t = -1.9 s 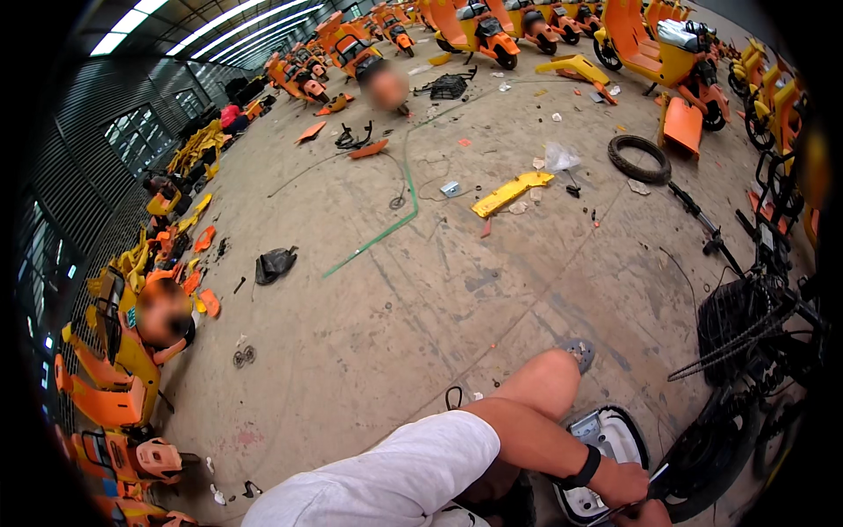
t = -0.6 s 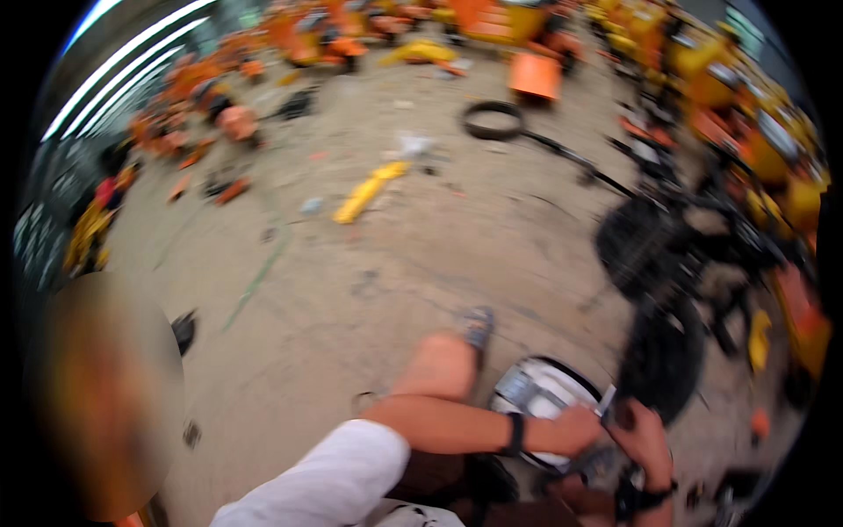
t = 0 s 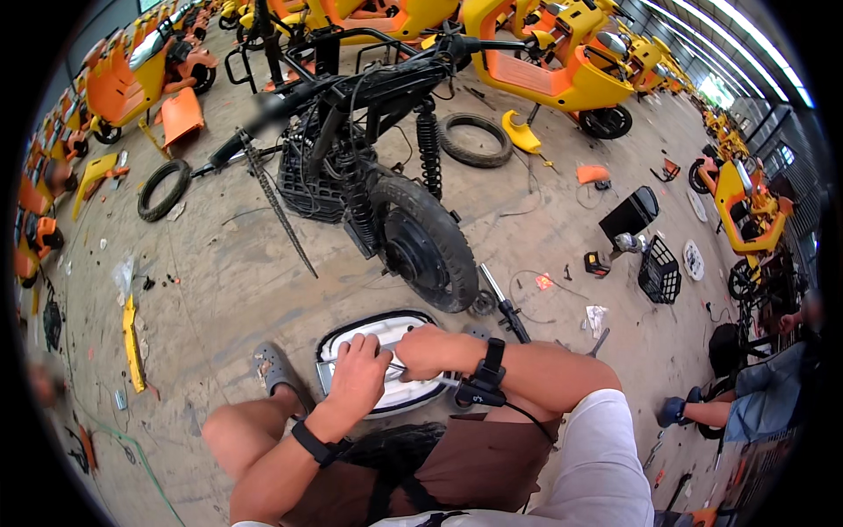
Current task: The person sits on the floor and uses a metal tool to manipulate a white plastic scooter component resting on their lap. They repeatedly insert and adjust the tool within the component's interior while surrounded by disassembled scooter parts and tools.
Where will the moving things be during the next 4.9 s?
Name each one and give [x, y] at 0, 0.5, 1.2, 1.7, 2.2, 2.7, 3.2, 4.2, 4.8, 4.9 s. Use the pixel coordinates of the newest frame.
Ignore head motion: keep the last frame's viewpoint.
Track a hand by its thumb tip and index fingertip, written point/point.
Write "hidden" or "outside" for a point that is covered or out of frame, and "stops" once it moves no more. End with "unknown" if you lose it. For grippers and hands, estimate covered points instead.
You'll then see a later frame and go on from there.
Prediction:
metal T-handle socket wrench: [391, 358] [377, 384] [387, 369] [392, 369] [385, 352] [380, 358] [380, 355] [386, 354] stops
left hand: [382, 365]/[384, 361] [378, 381]/[375, 368] [398, 384]/[409, 372] [403, 393]/[400, 377] [378, 383]/[377, 375] [373, 376]/[370, 364] [378, 372]/[386, 340] [358, 353]/[339, 323] [380, 380]/[374, 347] [393, 394]/[378, 368]
right hand: [407, 378]/[415, 363] [396, 384]/[408, 389] [401, 349]/[409, 345] [408, 354]/[403, 350] [415, 366]/[413, 358] [410, 358]/[406, 353] [420, 363]/[408, 365] [405, 356]/[415, 359] [387, 359]/[398, 355] [389, 365]/[404, 362]

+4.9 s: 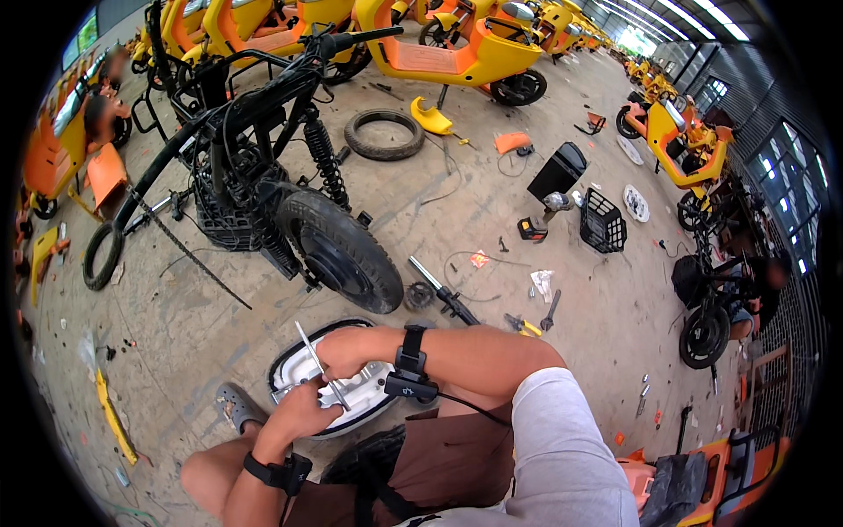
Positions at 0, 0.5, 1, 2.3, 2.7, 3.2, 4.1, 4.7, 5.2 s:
metal T-handle socket wrench: [321, 366] [332, 379] [335, 377] [334, 386] [330, 382] [341, 403] [335, 393] [368, 351] [339, 374]
left hand: [341, 410]/[323, 386] [347, 406]/[329, 388] [349, 401]/[329, 395] [326, 406]/[329, 396] [315, 386]/[321, 373] [334, 405]/[334, 384] [313, 396]/[313, 364] [310, 387]/[295, 355] [315, 386]/[298, 365]
right hand: [332, 380]/[346, 375] [331, 376]/[328, 372] [345, 373]/[337, 362] [361, 386]/[361, 389] [354, 384]/[364, 388] [357, 411]/[359, 402] [362, 397]/[357, 402] [350, 361]/[348, 367] [322, 372]/[338, 378]

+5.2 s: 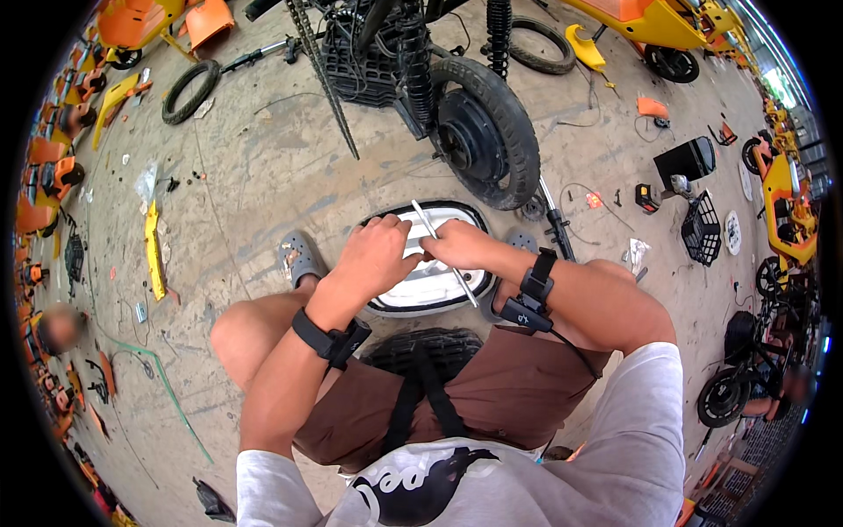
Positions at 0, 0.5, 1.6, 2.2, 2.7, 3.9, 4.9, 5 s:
metal T-handle socket wrench: [444, 253] [423, 259] [417, 255] [423, 265] [424, 258] [413, 278] [421, 266] [425, 258]
left hand: [416, 257]/[405, 229] [452, 269]/[409, 280] [412, 283]/[411, 269] [406, 288]/[414, 276] [404, 283]/[414, 278] [389, 274]/[408, 263] [400, 264]/[414, 244] [404, 259]/[417, 232]
right hand: [425, 245]/[436, 257] [417, 234]/[412, 216] [431, 255]/[426, 257] [438, 282]/[440, 278] [439, 276]/[442, 271] [416, 287]/[405, 281] [421, 278]/[417, 279] [425, 270]/[418, 274]

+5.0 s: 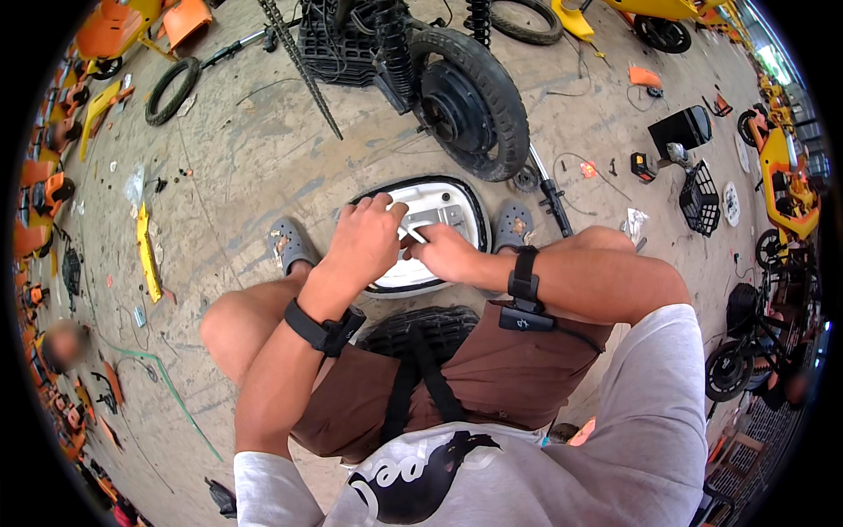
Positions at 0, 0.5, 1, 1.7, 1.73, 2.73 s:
metal T-handle socket wrench: [414, 235] [413, 230] [407, 230] [409, 230] [408, 230] [399, 208]
left hand: [391, 236]/[403, 208] [391, 219]/[393, 179] [421, 250]/[395, 185] [416, 254]/[416, 186] [413, 254]/[417, 187] [399, 235]/[404, 175]
right hand: [414, 247]/[408, 252] [399, 225]/[405, 227] [405, 212]/[410, 214] [419, 214]/[431, 204] [419, 215]/[432, 204] [422, 206]/[432, 196]

